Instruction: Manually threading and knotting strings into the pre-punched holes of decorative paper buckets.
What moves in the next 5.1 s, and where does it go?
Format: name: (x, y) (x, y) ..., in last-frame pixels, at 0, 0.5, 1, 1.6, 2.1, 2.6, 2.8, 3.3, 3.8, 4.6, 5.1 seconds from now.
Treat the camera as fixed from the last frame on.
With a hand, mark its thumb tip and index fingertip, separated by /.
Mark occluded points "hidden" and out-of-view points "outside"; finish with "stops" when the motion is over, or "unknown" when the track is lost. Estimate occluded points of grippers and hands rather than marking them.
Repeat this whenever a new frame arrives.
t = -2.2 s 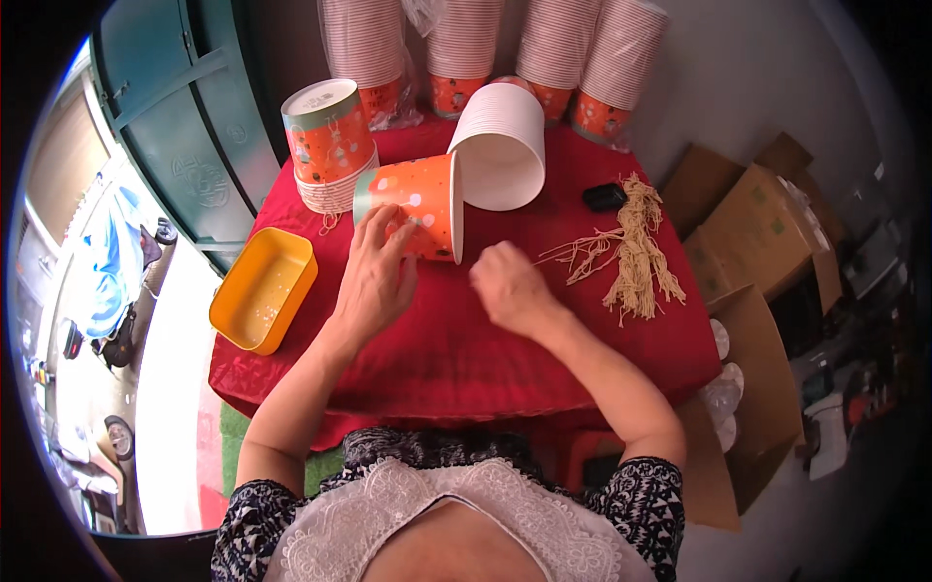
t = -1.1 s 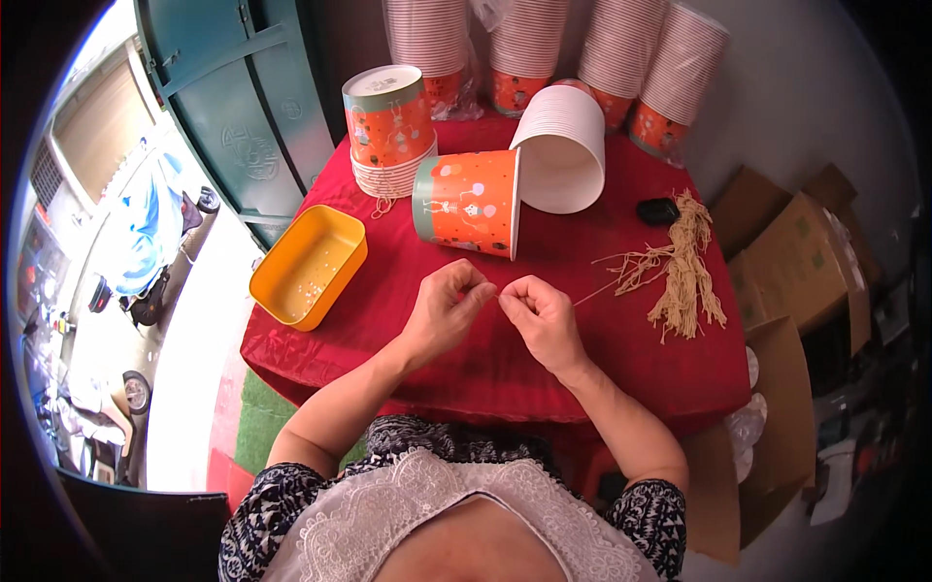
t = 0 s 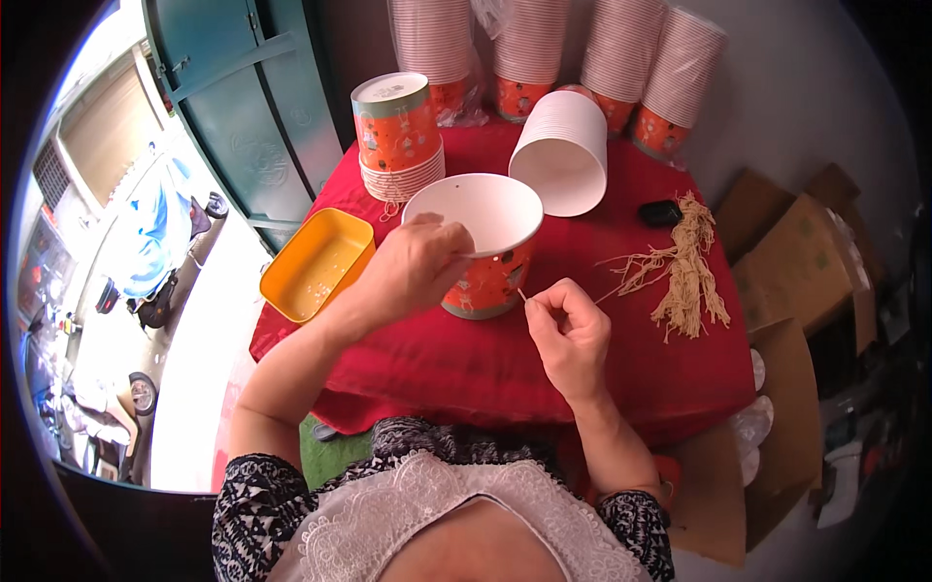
orange decorated paper bucket: (476, 244) (474, 252) (474, 252) (473, 248) (470, 245) (452, 208) (453, 216) stops
single beige string: (599, 301) (587, 314) (585, 310) (583, 306) (597, 296) (580, 282) (582, 282) (581, 284) (576, 284) (572, 276) (520, 331)
left hand: (463, 263)/(458, 254) (471, 282)/(469, 270) (465, 255)/(473, 247) (498, 286)/(497, 289) (497, 299)/(489, 298) (483, 251)/(477, 251) (490, 258)/(484, 260) (495, 253)/(492, 263) (502, 253)/(499, 264) (503, 263)/(502, 261) (494, 263)/(495, 262)
right hand: (531, 302)/(537, 315) (518, 314)/(530, 322) (517, 305)/(526, 314) (515, 293)/(521, 301) (531, 266)/(532, 305) (503, 226)/(504, 243) (504, 232)/(501, 246) (501, 249)/(511, 260) (510, 254)/(519, 264) (493, 273)/(503, 279) (516, 245)/(518, 246)

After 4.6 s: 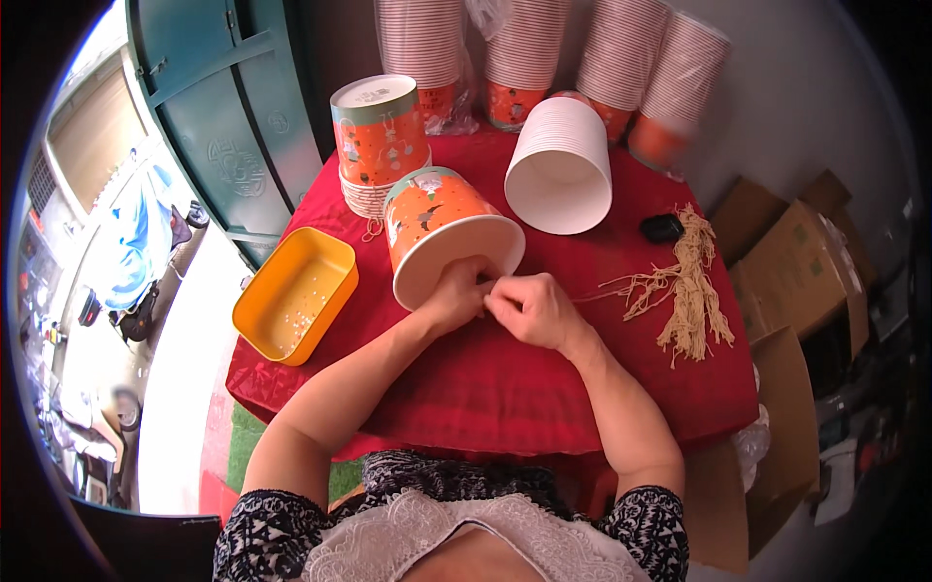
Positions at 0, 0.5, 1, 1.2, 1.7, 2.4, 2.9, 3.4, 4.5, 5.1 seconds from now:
single beige string: (577, 301) (520, 360) stops
left hand: (500, 286)/(499, 283) (490, 287)/(492, 285) (489, 290)/(491, 286) (493, 286)/(493, 284) (491, 286)/(488, 284) (489, 289)/(495, 280) (487, 280)/(488, 269) (488, 282)/(487, 272) (482, 279)/(478, 277) (499, 292)/(493, 292)
right hand: (492, 301)/(503, 307) (516, 268)/(517, 268) (503, 280)/(509, 277) (506, 281)/(510, 280) (505, 288)/(507, 287) (508, 272)/(505, 265) (506, 274)/(500, 260) (510, 275)/(498, 258) (516, 290)/(516, 287) (513, 288)/(506, 275)

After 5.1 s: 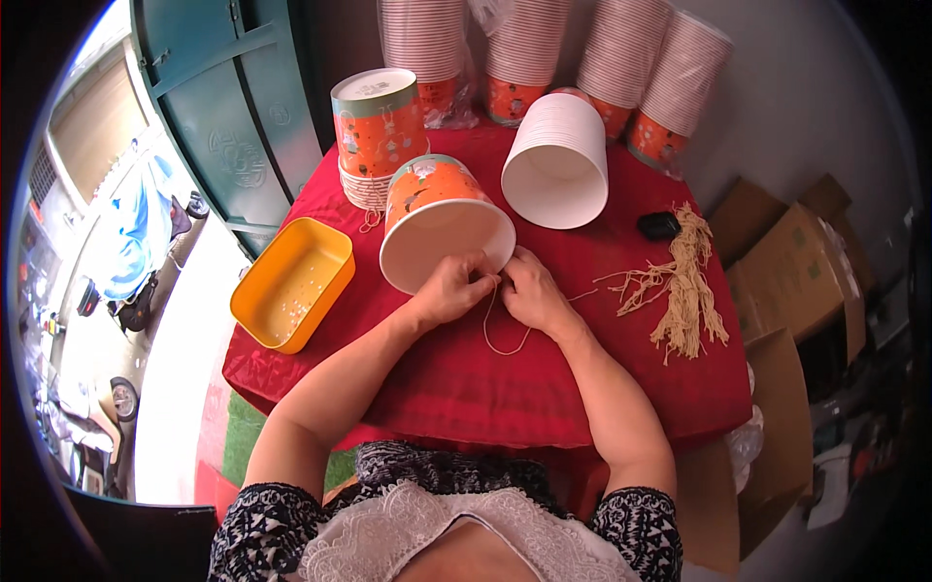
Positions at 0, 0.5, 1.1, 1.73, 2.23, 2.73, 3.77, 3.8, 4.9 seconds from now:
left hand: (493, 284)/(487, 285) (492, 276)/(493, 276) (490, 279)/(493, 271) (488, 269)/(486, 265) (488, 261)/(487, 266) (480, 255)/(489, 259) (474, 272)/(476, 265) stops
right hand: (507, 281)/(500, 268) (502, 273)/(502, 276) (504, 279)/(502, 286) (504, 270)/(506, 266) (495, 269)/(499, 262) (494, 265)/(497, 264) (492, 266)/(496, 264) stops

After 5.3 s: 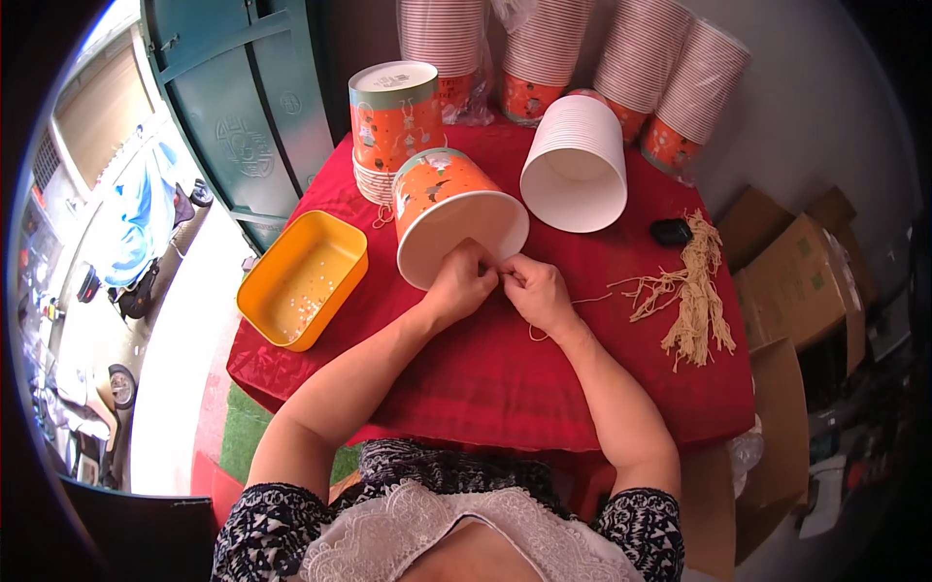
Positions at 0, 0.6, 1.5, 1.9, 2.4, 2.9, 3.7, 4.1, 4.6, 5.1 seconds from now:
orange decorated paper bucket: (459, 220) (459, 216) (461, 216) (461, 215) (459, 216) (476, 238) (449, 250) (445, 243) (450, 255) (455, 253)
single beige string: (539, 338) (539, 339) (537, 339) (539, 338) (539, 338) (550, 328) (514, 270) (513, 300) (543, 304) (541, 291)
left hand: (490, 271)/(489, 269) (486, 275)/(486, 273) (486, 269)/(482, 270) (484, 264)/(478, 266) (485, 265)/(479, 266) (525, 319)/(514, 310) (396, 282)/(373, 241) (389, 279)/(402, 275) (388, 275)/(403, 289) (424, 320)/(426, 319)
right hand: (509, 274)/(506, 270) (506, 269)/(503, 269) (512, 278)/(514, 278) (519, 273)/(520, 276) (509, 256)/(518, 266) (553, 226)/(555, 226) (516, 295)/(522, 264) (565, 375)/(565, 371) (623, 384)/(600, 401) (601, 328)/(585, 345)

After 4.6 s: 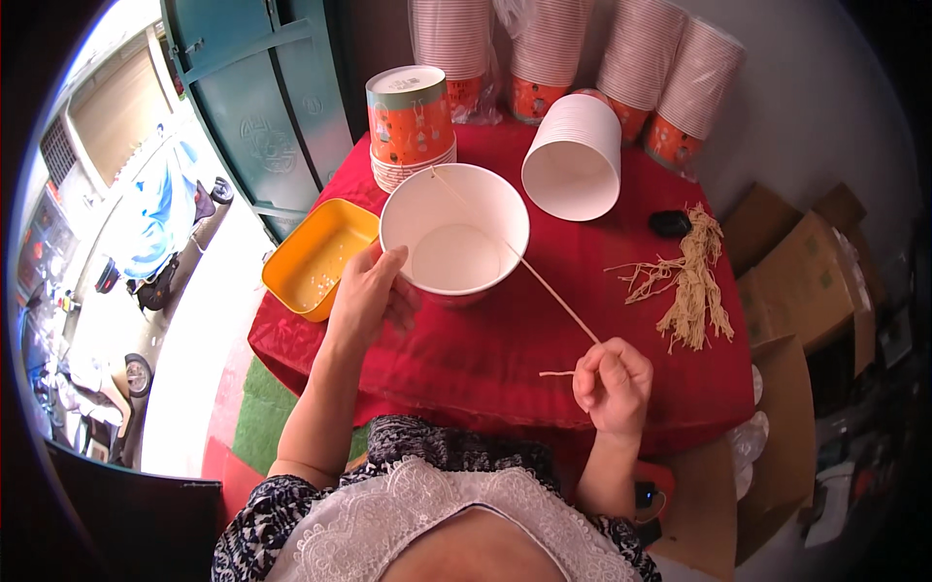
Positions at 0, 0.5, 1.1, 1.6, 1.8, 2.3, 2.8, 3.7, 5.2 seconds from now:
orange decorated paper bucket: (454, 234) (459, 232) (459, 232) (459, 232) (459, 232) (459, 232) (459, 232) (458, 251) (473, 225)
single beige string: (536, 276) (533, 264) (512, 258) (511, 262) (512, 254) (499, 244) (506, 247) (491, 286) (497, 258)
left hand: (400, 251)/(413, 266) (429, 288)/(432, 287) (499, 336)/(490, 339) (457, 295)/(453, 301) (441, 273)/(440, 291) (422, 269)/(421, 286) (462, 239)/(473, 233) (476, 312)/(466, 306) (499, 271)/(495, 286)
right hand: (610, 352)/(589, 369) (590, 300)/(573, 313) (525, 337)/(529, 307) (503, 321)/(512, 324) (496, 303)/(507, 314) (494, 287)/(500, 300) (488, 282)/(496, 290) (514, 310)/(519, 310) (520, 284)/(513, 266)

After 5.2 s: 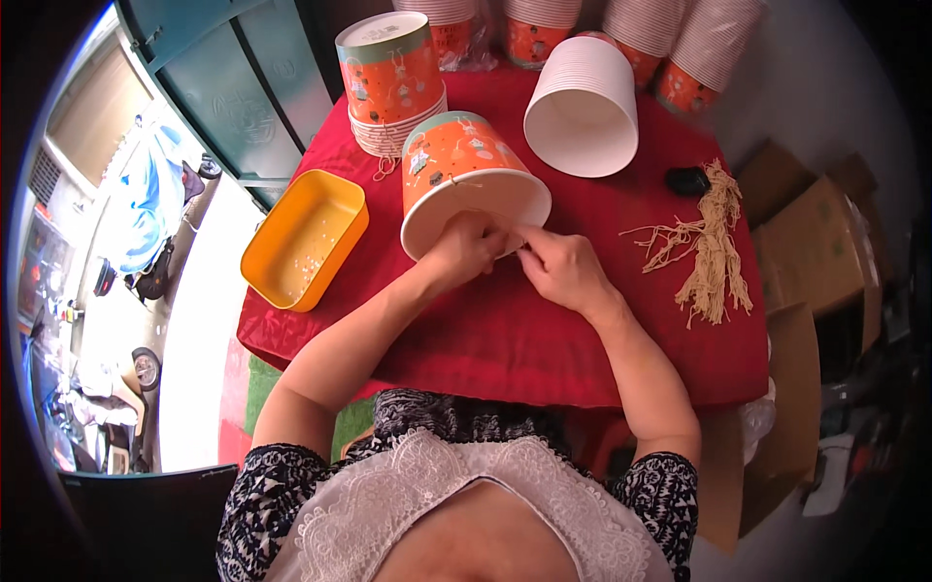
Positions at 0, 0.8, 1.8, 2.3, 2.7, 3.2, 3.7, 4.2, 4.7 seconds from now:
single beige string: (499, 223) (505, 260) (519, 234) (517, 234) (512, 241) (491, 247) stops
left hand: (503, 237)/(499, 253) (506, 249)/(505, 250) (515, 247)/(510, 259) (508, 248)/(512, 250) (507, 251)/(512, 249) (506, 256)/(510, 252) (514, 250)/(509, 242) (509, 245)/(503, 234) (508, 247)/(501, 239)
right hand: (526, 251)/(519, 231) (529, 247)/(520, 232) (528, 244)/(528, 243) (523, 250)/(525, 254) (522, 252)/(523, 254) (530, 240)/(527, 233) (524, 239)/(522, 232) stops

